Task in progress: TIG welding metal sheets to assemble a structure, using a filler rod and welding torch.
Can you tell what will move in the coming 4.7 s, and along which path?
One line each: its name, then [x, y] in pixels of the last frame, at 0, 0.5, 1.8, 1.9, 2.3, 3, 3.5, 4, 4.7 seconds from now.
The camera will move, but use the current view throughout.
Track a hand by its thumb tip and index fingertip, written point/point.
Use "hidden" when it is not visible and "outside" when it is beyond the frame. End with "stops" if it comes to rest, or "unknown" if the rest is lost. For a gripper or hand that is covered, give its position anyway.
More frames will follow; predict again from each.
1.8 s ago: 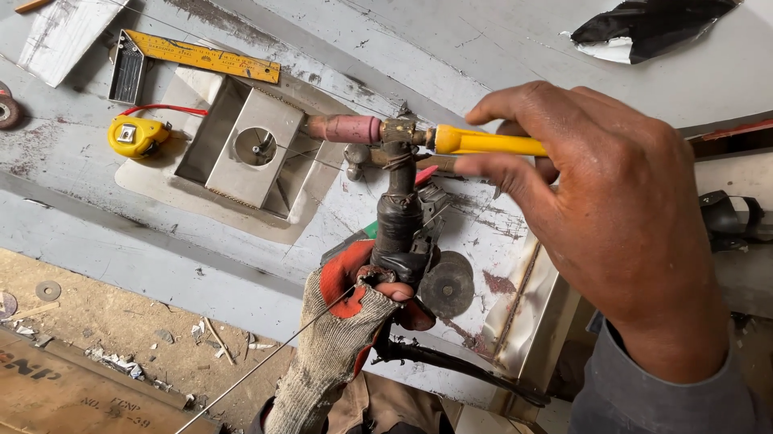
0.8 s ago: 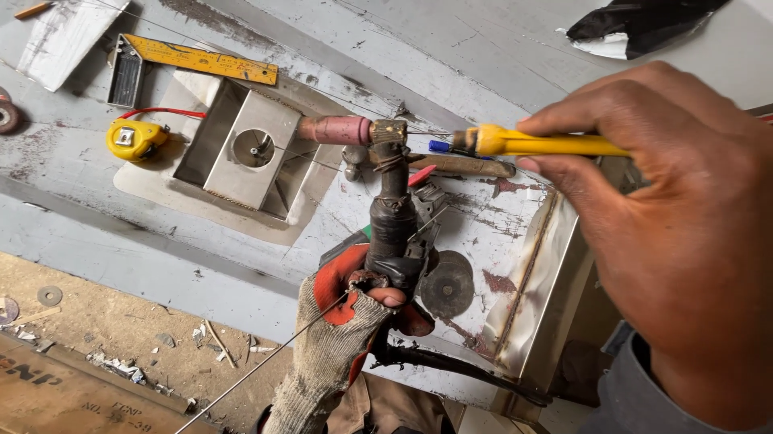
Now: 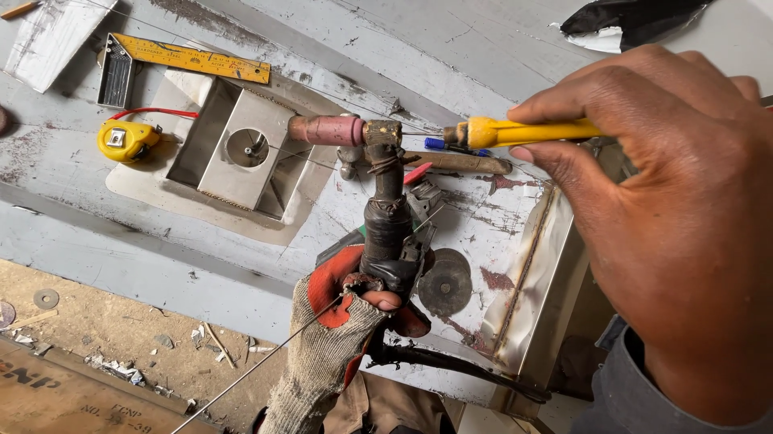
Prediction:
black TIG welding torch with pink nozzle: [388, 224] [394, 227] [419, 237] [419, 236] [418, 239] [428, 245] [434, 248] [432, 257] hidden
long yellow torch back cap: [546, 131] [505, 144] [542, 151] [501, 153] [499, 158] [557, 193] [532, 186] [514, 197] hidden
thin metal filler rod: [262, 360] [270, 366] [276, 378] [276, 378] [269, 381] [278, 382] [285, 386] [282, 382] outside
left hand: [396, 291]/[402, 253] [404, 299]/[402, 257] [401, 300]/[418, 282] [427, 302]/[419, 292] [400, 299]/[421, 283] [418, 298]/[423, 305] [429, 301]/[417, 321] [414, 303]/[415, 309] unknown
right hand: [492, 157]/[514, 125] [469, 149]/[489, 120] [491, 167]/[513, 148] [514, 148]/[519, 154] [493, 169]/[515, 158] [513, 217]/[541, 151] [526, 196]/[525, 165] [528, 212]/[513, 209] [756, 207]/[641, 162]

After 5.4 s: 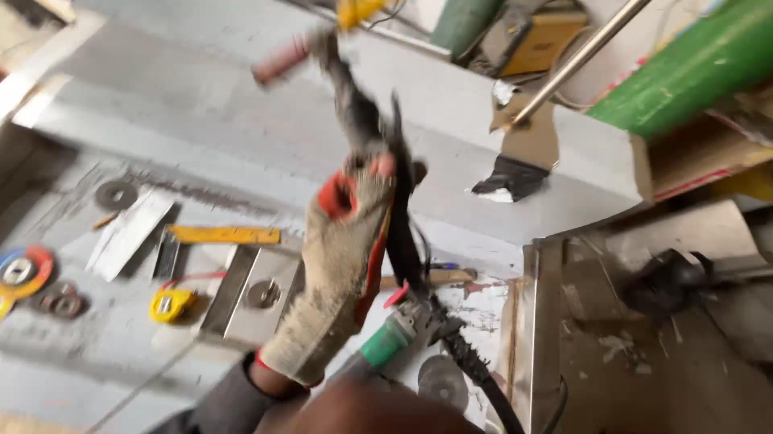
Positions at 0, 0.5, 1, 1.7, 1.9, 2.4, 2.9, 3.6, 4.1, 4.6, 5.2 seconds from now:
black TIG welding torch with pink nozzle: [360, 121] [482, 183] [578, 205] [566, 169] [567, 167] [574, 167] [582, 154] stops
long yellow torch back cap: [360, 8] [556, 98] [659, 169] [625, 134] [625, 134] [638, 129] [644, 104] [632, 114] stops
thin metal filler rod: [175, 358] [336, 278] [368, 226] [408, 157] [408, 155] [424, 158] [408, 172] [403, 178] [407, 178] [433, 186] [453, 195]
left hand: [392, 162]/[396, 187] [482, 224]/[480, 225] [427, 180]/[435, 182] [470, 119]/[484, 123] [484, 114]/[488, 117] [504, 121]/[506, 125] [493, 134]/[500, 138] [490, 137]/[501, 140] [493, 134]/[503, 132] [508, 136]/[525, 129] [517, 146]/[533, 136]

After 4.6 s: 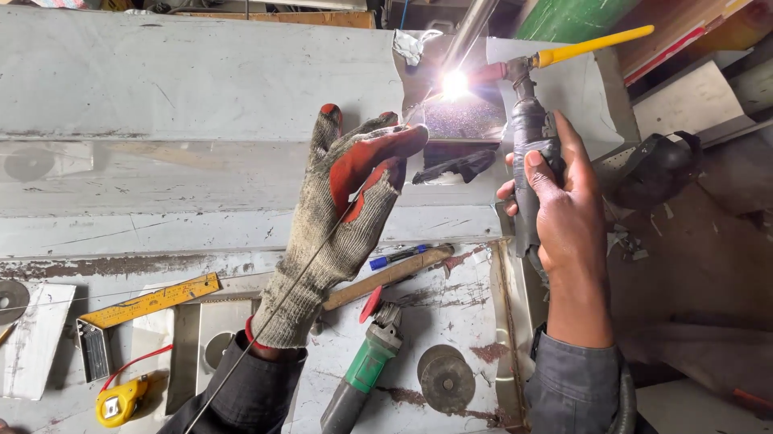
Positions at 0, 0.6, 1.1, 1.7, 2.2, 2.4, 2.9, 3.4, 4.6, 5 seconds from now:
black TIG welding torch with pink nozzle: [529, 124] [523, 123] [522, 126] [526, 128] [554, 124] [587, 140] [584, 126] [591, 117] [585, 108] [586, 107]
long yellow torch back cap: [593, 45] [587, 39] [590, 41] [578, 64] [612, 54] [652, 59] [646, 47] [654, 39] [644, 28] [643, 29]
thin metal filler rod: [296, 283] [342, 268] [328, 276] [334, 293] outside outside [492, 414] [523, 351] [508, 323] [499, 324]
left hand: [392, 161]/[418, 136] [415, 163]/[437, 136] [408, 171]/[435, 142] [424, 176]/[436, 149] [490, 235]/[495, 202] [552, 239]/[565, 205] [547, 188]/[554, 164] [564, 174]/[564, 154] [547, 175]/[548, 151] [539, 174]/[539, 149]
right hand: [532, 154]/[549, 110] [527, 150]/[557, 108] [522, 157]/[554, 110] [544, 152]/[563, 115] [568, 149]/[579, 112] [600, 160]/[610, 118] [600, 150]/[599, 111] [602, 147]/[607, 106] [592, 135]/[599, 95] [589, 135]/[607, 91]

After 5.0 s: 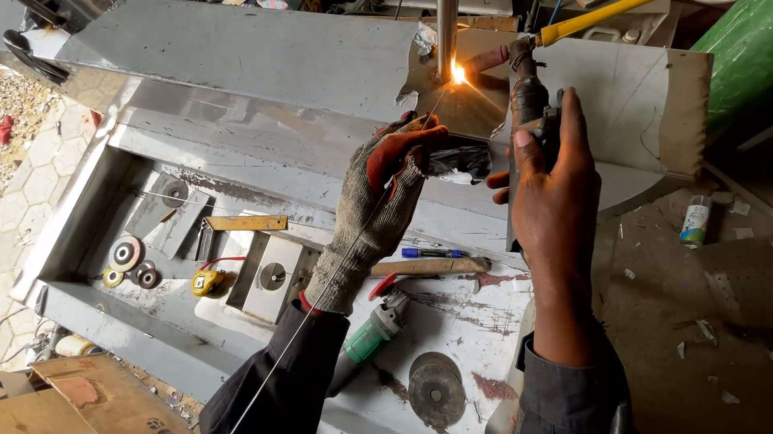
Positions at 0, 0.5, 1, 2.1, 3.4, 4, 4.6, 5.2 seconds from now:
black TIG welding torch with pink nozzle: [529, 102] [526, 103] [526, 102] [533, 88] [532, 86] [529, 91] [524, 99] [522, 108]
long yellow torch back cap: [597, 16] [591, 17] [584, 19] [542, 17] [530, 20] [540, 21] [552, 26] [574, 28]
thin metal filler rod: [333, 272] [334, 272] [332, 274] [316, 283] [307, 286] [304, 287] [292, 289] [204, 291]
left hand: [416, 152]/[440, 133] [418, 152]/[438, 131] [414, 151]/[439, 128] [407, 155]/[431, 130] [403, 157]/[427, 140] [402, 154]/[426, 136] [401, 151]/[421, 132] [382, 141]/[402, 123]
right hand: [524, 133]/[565, 89] [522, 134]/[552, 91] [521, 136]/[556, 91] [541, 117]/[561, 64] [543, 111]/[564, 59] [536, 120]/[558, 68] [527, 129]/[550, 80] [523, 134]/[554, 89]

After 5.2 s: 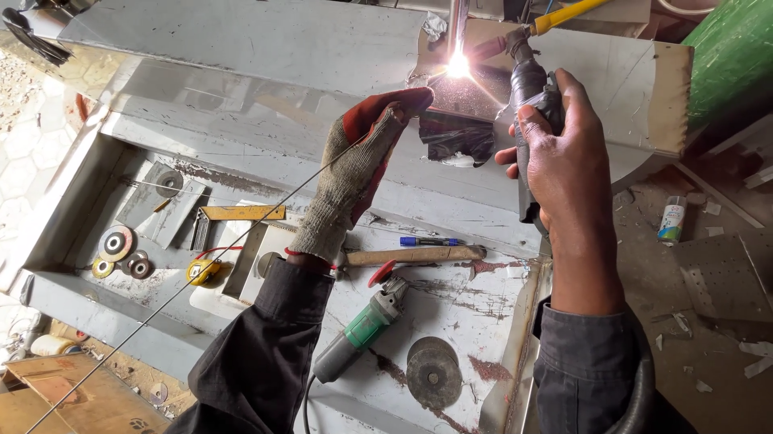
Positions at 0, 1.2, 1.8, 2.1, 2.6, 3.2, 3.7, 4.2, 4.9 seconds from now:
black TIG welding torch with pink nozzle: [528, 84] [531, 84] [527, 78] [527, 75] [525, 80] [519, 83] [517, 89] [514, 85] [482, 88]
long yellow torch back cap: [576, 10] [596, 16] [560, 7] [543, 8] [555, 11] [571, 8] [579, 2] [560, 6] [530, 4]
thin metal filler rod: [230, 247] [229, 247] [256, 244] [234, 250] [235, 249] [215, 255] [127, 306] [143, 227] [158, 197]
left hand: [401, 110]/[419, 94] [395, 112]/[415, 97] [399, 112]/[418, 95] [395, 111]/[414, 93] [399, 112]/[415, 96] [380, 113]/[407, 93] [377, 111]/[398, 96] [353, 98]/[363, 83] [332, 85]/[353, 76]
right hand: [529, 107]/[556, 68] [537, 104]/[572, 72] [533, 102]/[563, 59] [530, 101]/[556, 55] [528, 103]/[554, 63] [517, 106]/[553, 67] [514, 109]/[552, 73] [509, 103]/[546, 72] [475, 108]/[516, 77]

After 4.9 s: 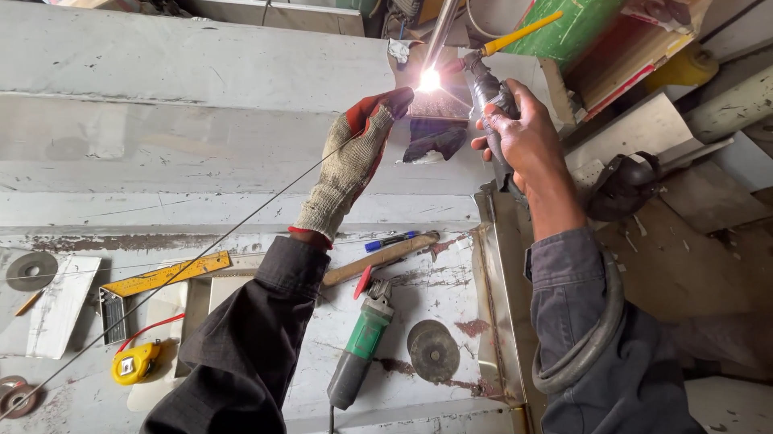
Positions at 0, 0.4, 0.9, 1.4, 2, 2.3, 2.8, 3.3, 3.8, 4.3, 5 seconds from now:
black TIG welding torch with pink nozzle: [488, 92] [483, 96] [481, 97] [478, 99] [475, 103] [474, 105] [474, 105] [467, 105] [464, 107] stops
long yellow torch back cap: [522, 33] [520, 41] [521, 44] [524, 43] [524, 50] [523, 60] [524, 51] [518, 48] [510, 57] [503, 57] [500, 53]
thin metal filler rod: [208, 247] [232, 244] [220, 201] [220, 195] [225, 184] [225, 181] [226, 183] [224, 155] [224, 87] [230, 80] [271, 55]
left hand: [398, 100]/[410, 90] [389, 108]/[401, 93] [385, 101]/[394, 91] [382, 101]/[393, 84] [383, 96]/[394, 83] [385, 95]/[395, 81] [385, 96]/[395, 82] [387, 92]/[398, 87] [363, 64]/[373, 83] [340, 60]/[367, 67] [351, 49]/[373, 61]
right hand: [492, 107]/[507, 82] [484, 110]/[491, 88] [481, 119]/[500, 89] [475, 118]/[502, 90] [469, 124]/[496, 97] [468, 126]/[492, 102] [467, 127]/[494, 99] [463, 128]/[490, 96] [459, 122]/[489, 99] [452, 118]/[489, 100] [447, 119]/[485, 97]

